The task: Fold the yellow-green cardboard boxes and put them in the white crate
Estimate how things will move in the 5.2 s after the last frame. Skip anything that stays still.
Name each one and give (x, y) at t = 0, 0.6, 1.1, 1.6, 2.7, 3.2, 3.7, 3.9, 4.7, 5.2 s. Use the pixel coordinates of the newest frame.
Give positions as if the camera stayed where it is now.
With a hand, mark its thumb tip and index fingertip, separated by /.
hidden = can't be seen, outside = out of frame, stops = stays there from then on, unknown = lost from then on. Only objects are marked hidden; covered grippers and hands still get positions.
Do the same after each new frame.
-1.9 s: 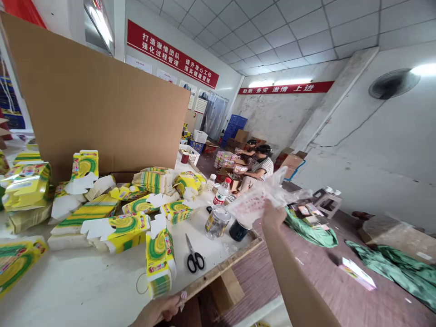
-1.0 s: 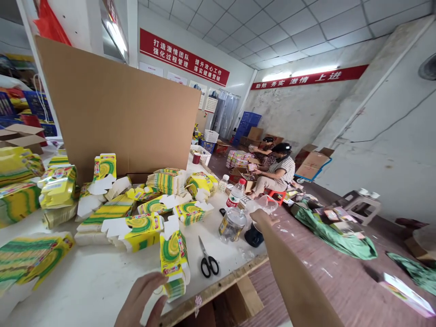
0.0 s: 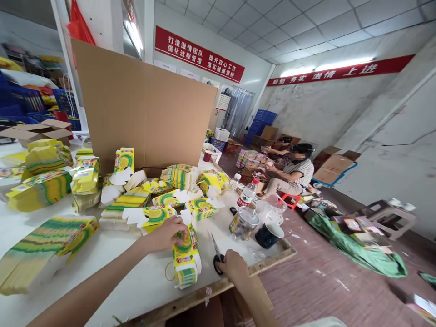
black-handled scissors: (211, 266) (195, 288) (198, 275) (217, 261) hidden (212, 250) stops
stack of flat yellow-green boxes: (185, 253) (185, 255) (186, 252) (187, 251) (186, 247) (194, 264) (188, 253) (188, 248) (191, 247) (192, 247)
left hand: (184, 240)/(185, 239) (190, 239)/(194, 233) (190, 233)/(192, 227) (182, 222)/(184, 214) (186, 251)/(181, 229) (172, 249)/(185, 233) (187, 262)/(192, 246) (182, 259)/(185, 241) (185, 264)/(189, 246) (186, 265)/(185, 241)

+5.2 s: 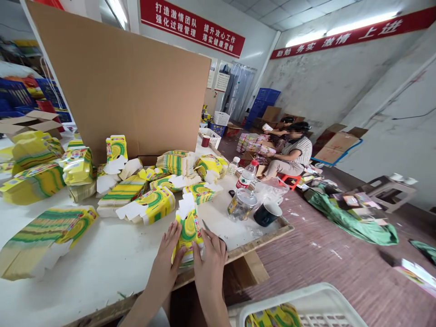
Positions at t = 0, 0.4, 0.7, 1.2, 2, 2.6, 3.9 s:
yellow-green cardboard box: hidden (190, 229) (204, 270) (220, 289) outside (227, 323) outside
left hand: (183, 245)/(182, 224) (181, 245)/(173, 219) (196, 265)/(209, 251) (212, 280)/(206, 256) outside/(228, 282) (222, 308)/(229, 287) (223, 304)/(225, 280)
right hand: (197, 242)/(196, 229) (205, 240)/(203, 237) (213, 286)/(211, 279) (225, 301)/(225, 303) (245, 314)/(233, 313) (236, 306)/(233, 285) (234, 299)/(228, 283)

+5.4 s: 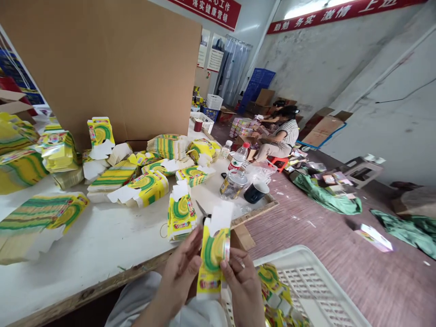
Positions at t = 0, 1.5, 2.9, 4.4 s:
yellow-green cardboard box: (215, 254) (218, 294) hidden hidden
left hand: (201, 258)/(204, 231) (216, 284)/(221, 257) (182, 231)/(187, 224) (201, 256)/(196, 228)
right hand: (221, 258)/(225, 251) (239, 266)/(228, 257) (231, 257)/(231, 253) (215, 264)/(220, 242)

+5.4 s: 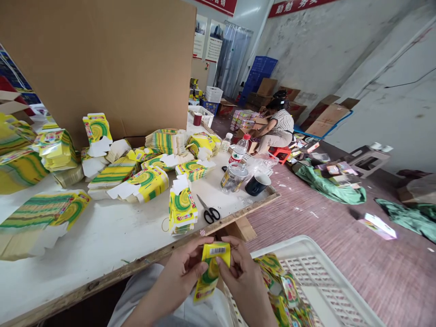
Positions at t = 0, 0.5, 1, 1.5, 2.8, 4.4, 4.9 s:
yellow-green cardboard box: (211, 270) (214, 279) hidden hidden hidden hidden hidden
yellow-green cardboard box: hidden hidden hidden (199, 220) (199, 246) (229, 283) (222, 281)
left hand: (209, 264)/(214, 241) (214, 266)/(214, 245) (187, 227)/(191, 212) (195, 253)/(206, 249) (189, 241)/(202, 229) (225, 287)/(230, 252) (221, 277)/(224, 244)
right hand: (217, 257)/(219, 241) (222, 256)/(218, 243) (259, 252)/(266, 245) (217, 232)/(213, 230) (210, 247)/(209, 246) (254, 263)/(244, 260) (225, 262)/(225, 245)

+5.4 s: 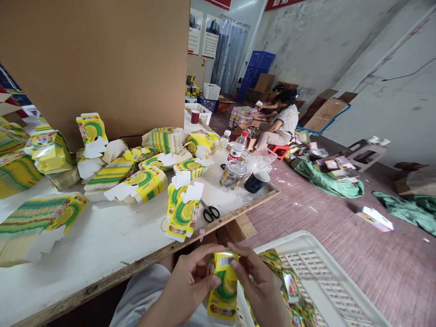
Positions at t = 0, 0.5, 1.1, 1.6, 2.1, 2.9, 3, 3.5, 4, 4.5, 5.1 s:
yellow-green cardboard box: (185, 212) (185, 212) (193, 222) (191, 242) (198, 240) (215, 271) (213, 266) (212, 272) (213, 273) (214, 271) hidden
left hand: (223, 279)/(225, 251) (187, 241)/(193, 223) (179, 225)/(179, 208) (184, 243)/(201, 229) (196, 239)/(189, 221) (213, 269)/(217, 240) (212, 264)/(218, 244) (211, 268)/(216, 242) (212, 269)/(215, 240) (214, 266)/(216, 240) (185, 230)/(189, 212)
right hand: (232, 259)/(227, 248) (259, 252)/(261, 249) (207, 234)/(203, 246) (199, 249)/(193, 252) (203, 253)/(203, 257) (241, 252)/(229, 243) (239, 257)/(224, 247) (215, 257)/(215, 241) (218, 258)/(217, 241) (219, 257)/(220, 240) (259, 253)/(260, 245)

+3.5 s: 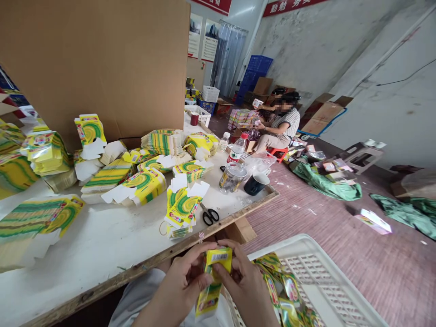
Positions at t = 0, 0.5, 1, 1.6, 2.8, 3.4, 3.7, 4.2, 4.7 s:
yellow-green cardboard box: hidden hidden hidden hidden (197, 244) (209, 253) (213, 277) (216, 271) (214, 272)
left hand: (212, 274)/(216, 246) (213, 275)/(216, 244) (215, 272)/(217, 244) (185, 234)/(189, 215) (193, 243)/(203, 229) (200, 250)/(195, 222) (207, 276)/(209, 249) (211, 268)/(215, 239) (212, 267)/(214, 237)
right hand: (215, 262)/(215, 245) (218, 263)/(217, 245) (219, 262)/(220, 244) (261, 258)/(261, 249) (204, 253)/(202, 244) (216, 256)/(220, 233) (225, 254)/(219, 250) (225, 255)/(223, 239) (223, 255)/(222, 238)

